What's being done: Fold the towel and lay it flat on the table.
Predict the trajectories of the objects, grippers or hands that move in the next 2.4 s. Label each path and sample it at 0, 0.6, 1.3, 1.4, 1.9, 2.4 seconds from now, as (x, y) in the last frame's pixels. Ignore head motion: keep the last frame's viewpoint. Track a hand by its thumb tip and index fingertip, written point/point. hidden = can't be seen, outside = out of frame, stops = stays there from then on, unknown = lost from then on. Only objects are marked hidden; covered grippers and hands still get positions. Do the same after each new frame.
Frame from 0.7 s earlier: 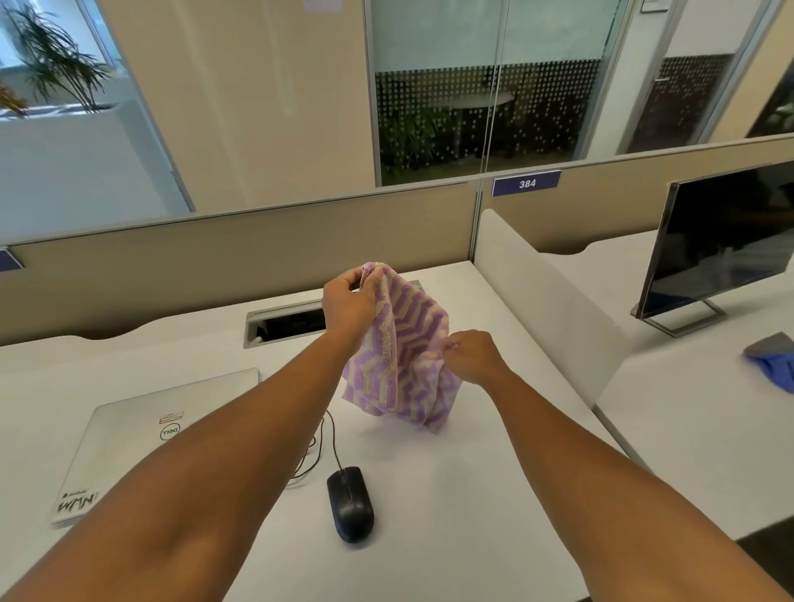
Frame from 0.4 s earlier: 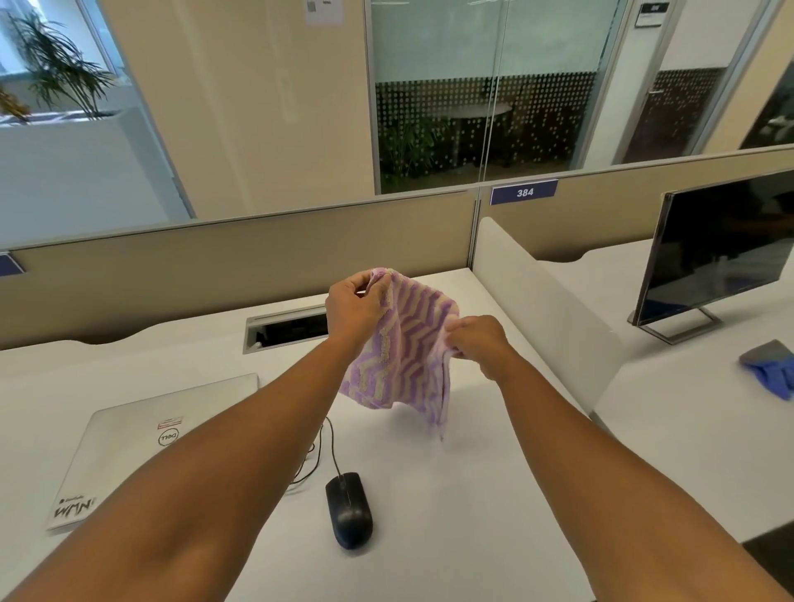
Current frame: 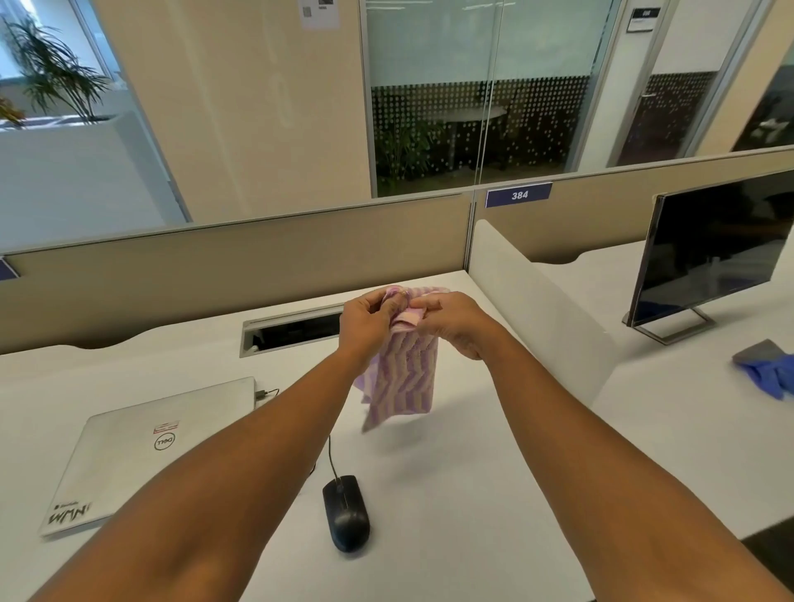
purple and cream zigzag towel: (402, 360) (393, 374) (389, 354) (391, 357) (428, 406) (423, 446)
left hand: (400, 295)/(404, 292) (410, 298)/(418, 304) (363, 285)/(381, 294) (356, 286)/(374, 293) (364, 343)/(380, 362) (367, 387)/(375, 399)
right hand: (420, 333)/(407, 309) (409, 308)/(407, 309) (421, 337)/(441, 336) (427, 333)/(444, 332) (439, 342)/(451, 347) (446, 380)/(441, 382)

